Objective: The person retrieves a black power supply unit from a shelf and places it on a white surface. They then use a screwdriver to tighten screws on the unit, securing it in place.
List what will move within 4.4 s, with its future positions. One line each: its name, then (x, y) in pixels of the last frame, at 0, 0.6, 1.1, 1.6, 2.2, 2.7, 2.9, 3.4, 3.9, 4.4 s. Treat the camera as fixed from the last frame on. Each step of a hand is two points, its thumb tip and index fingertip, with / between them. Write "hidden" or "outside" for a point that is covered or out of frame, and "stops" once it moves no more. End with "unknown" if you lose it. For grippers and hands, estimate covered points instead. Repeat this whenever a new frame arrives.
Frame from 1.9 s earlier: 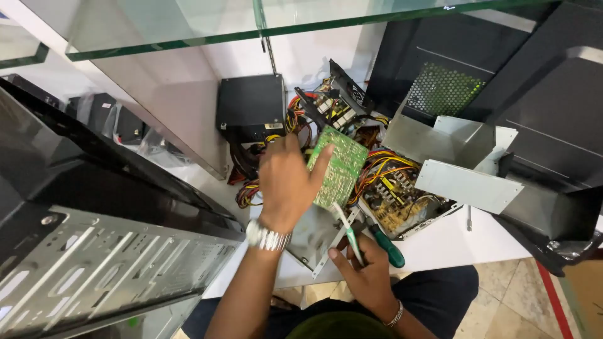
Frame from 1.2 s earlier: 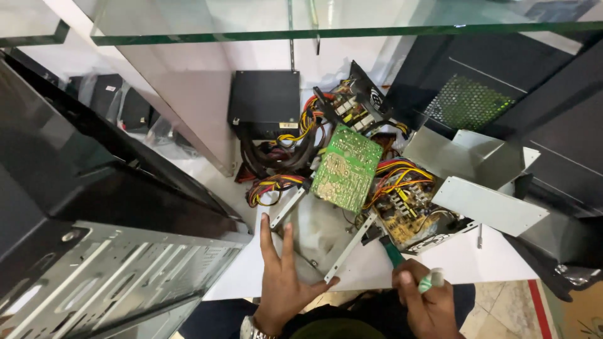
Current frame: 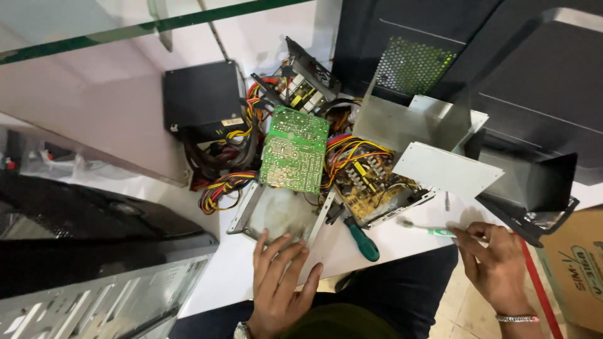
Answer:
black power supply unit: (203, 100) (203, 100) (203, 100) (203, 100) (203, 100) (193, 98) (200, 101) (188, 77) (206, 81) (274, 84)
open metal casing tray: (282, 216) (283, 216) (271, 207) (276, 209) (277, 212) (274, 211) (277, 210) (280, 211) (279, 205) (278, 203)
left hand: (321, 267)/(309, 254) (319, 251)/(310, 235) (297, 241)/(296, 227) (302, 248)/(295, 241) (301, 256)/(290, 241) (298, 251)/(283, 234) (297, 248)/(284, 232) (299, 253)/(289, 230) (298, 248)/(296, 233) (301, 245)/(297, 231)
right hand: (460, 238)/(455, 232) (438, 238)/(441, 229) (396, 217)/(408, 199) (428, 211)/(437, 202) (239, 180)/(210, 101) (206, 143)/(173, 77) (211, 141)/(176, 74) (208, 124)/(162, 50) (217, 133)/(204, 57) (259, 153)/(308, 75)

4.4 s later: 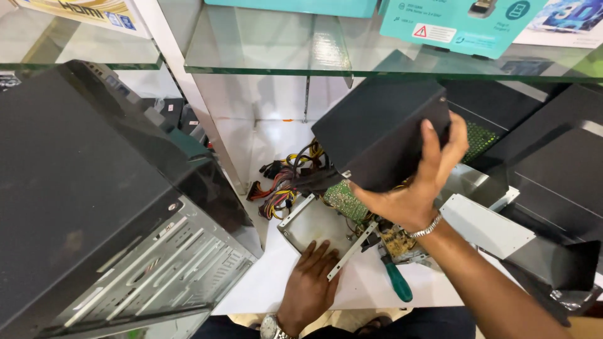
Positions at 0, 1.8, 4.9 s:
black power supply unit: (382, 127) (524, 178) (515, 308)
left hand: (343, 270)/(341, 257) (324, 281)/(327, 253) (338, 266)/(344, 248)
right hand: (352, 174)/(427, 124) (500, 211)/(586, 212) (497, 297)/(483, 298)

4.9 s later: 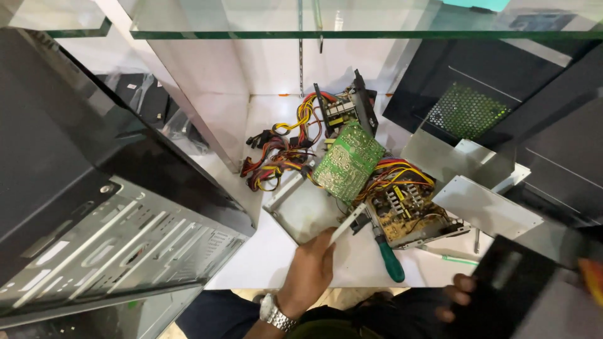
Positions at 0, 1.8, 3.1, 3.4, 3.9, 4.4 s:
black power supply unit: (514, 292) (374, 283) (331, 247) (332, 245) (325, 234) (328, 237)
green-handled screwdriver: (390, 259) (287, 257) (264, 265) (266, 261) (283, 272) (298, 273)
metal screwdriver bit: (375, 222) (308, 222) (277, 220) (278, 218) (295, 211) (314, 221)
open metal casing tray: (311, 209) (293, 175) stops
left hand: (330, 247)/(337, 228) (294, 257)/(292, 248) (276, 267)/(272, 241) (274, 258)/(271, 235) (294, 266)/(285, 242) (307, 263)/(301, 246)
right hand: (496, 280)/(480, 281) outside/(369, 319) (315, 285)/(342, 226) (313, 279)/(337, 226) (299, 258)/(325, 224) (442, 267)/(446, 258)

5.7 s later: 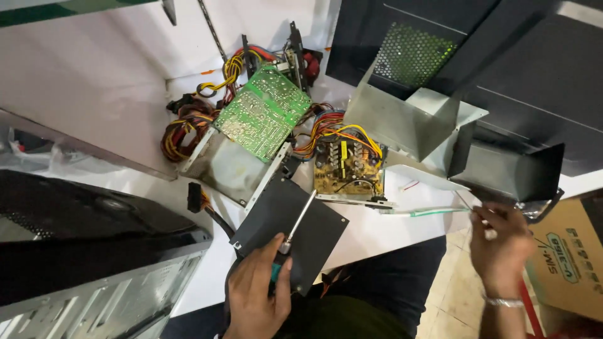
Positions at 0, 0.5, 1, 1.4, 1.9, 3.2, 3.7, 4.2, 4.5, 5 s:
green-handled screwdriver: (278, 266) (305, 278) (310, 269) (326, 252) (330, 265) (465, 212) (479, 217) (420, 251) (358, 275) (357, 275)
metal screwdriver bit: (465, 202) (423, 229) (283, 245) (280, 241) (303, 239) (323, 284) (305, 275) (301, 267) (301, 276) (317, 277)
metal screwdriver bit: (301, 215) (334, 237) (331, 235) (396, 253) hidden (434, 188) (450, 195) (445, 197) stops
left hand: (289, 263)/(278, 237) (326, 280)/(324, 248) (302, 248)/(318, 257) (277, 244)/(297, 226) (308, 250)/(320, 244) (324, 282)/(339, 261) (322, 273)/(328, 251) (315, 266)/(324, 260) (317, 270)/(329, 273) (334, 275)/(340, 268)
right hand: (477, 214)/(480, 207) (432, 234)/(426, 227) (334, 266)/(325, 251) (345, 261)/(342, 243) (331, 270)/(315, 260) (447, 203)/(453, 200) (461, 211)/(468, 196) (415, 253)/(400, 232) (349, 280)/(339, 264) (344, 281)/(336, 265)

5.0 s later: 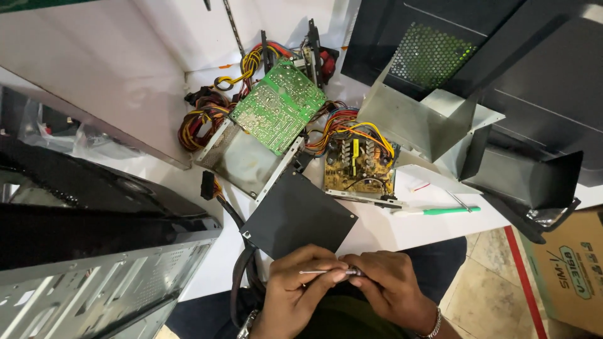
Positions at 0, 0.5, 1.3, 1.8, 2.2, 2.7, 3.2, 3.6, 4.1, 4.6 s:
green-handled screwdriver: (364, 273) (363, 274) (510, 252) (455, 223) (434, 212) (426, 220) (397, 229) (391, 201) (393, 204) (395, 209)
metal screwdriver bit: (324, 272) (326, 272) (410, 223) (374, 226) (366, 219) (364, 221) (355, 223) (356, 218) (358, 218) (361, 220)
left hand: (342, 270)/(347, 264) (345, 269)/(347, 271) (367, 263)/(350, 214) (346, 255)/(349, 218) (346, 254)/(349, 218) (346, 252)/(348, 218) (346, 255)/(350, 218) stops
right hand: (351, 277)/(343, 262) (352, 279)/(343, 263) (490, 256)/(527, 240) (440, 230)/(488, 195) (419, 222)/(463, 185) (409, 230)/(452, 191) (377, 232)/(420, 213) (398, 218)/(402, 190) (397, 213)/(399, 188) (407, 230)/(402, 190)

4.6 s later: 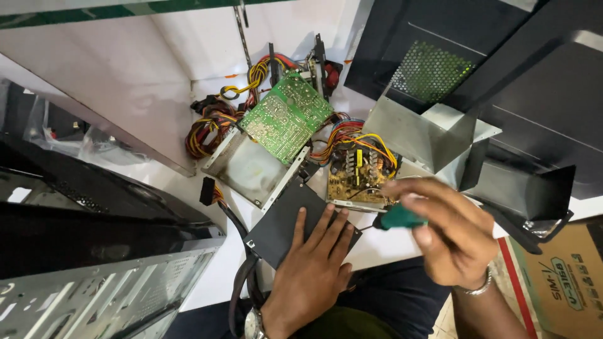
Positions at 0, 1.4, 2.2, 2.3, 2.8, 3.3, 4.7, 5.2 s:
green-handled screwdriver: (399, 218) (398, 234) (398, 223) (396, 229) stops
left hand: (352, 265)/(352, 227) (346, 265)/(352, 232) (379, 242)/(391, 215) (377, 243)/(384, 228) (382, 246)/(379, 236) (380, 249)/(374, 232) (371, 239)/(356, 241) (374, 242)/(361, 240)
right hand: (411, 238)/(406, 199) (400, 258)/(407, 219) (406, 241)/(407, 209) (403, 246)/(402, 214) (394, 246)/(400, 221) (408, 251)/(390, 217) (399, 262)/(402, 224) (401, 253)/(400, 227)

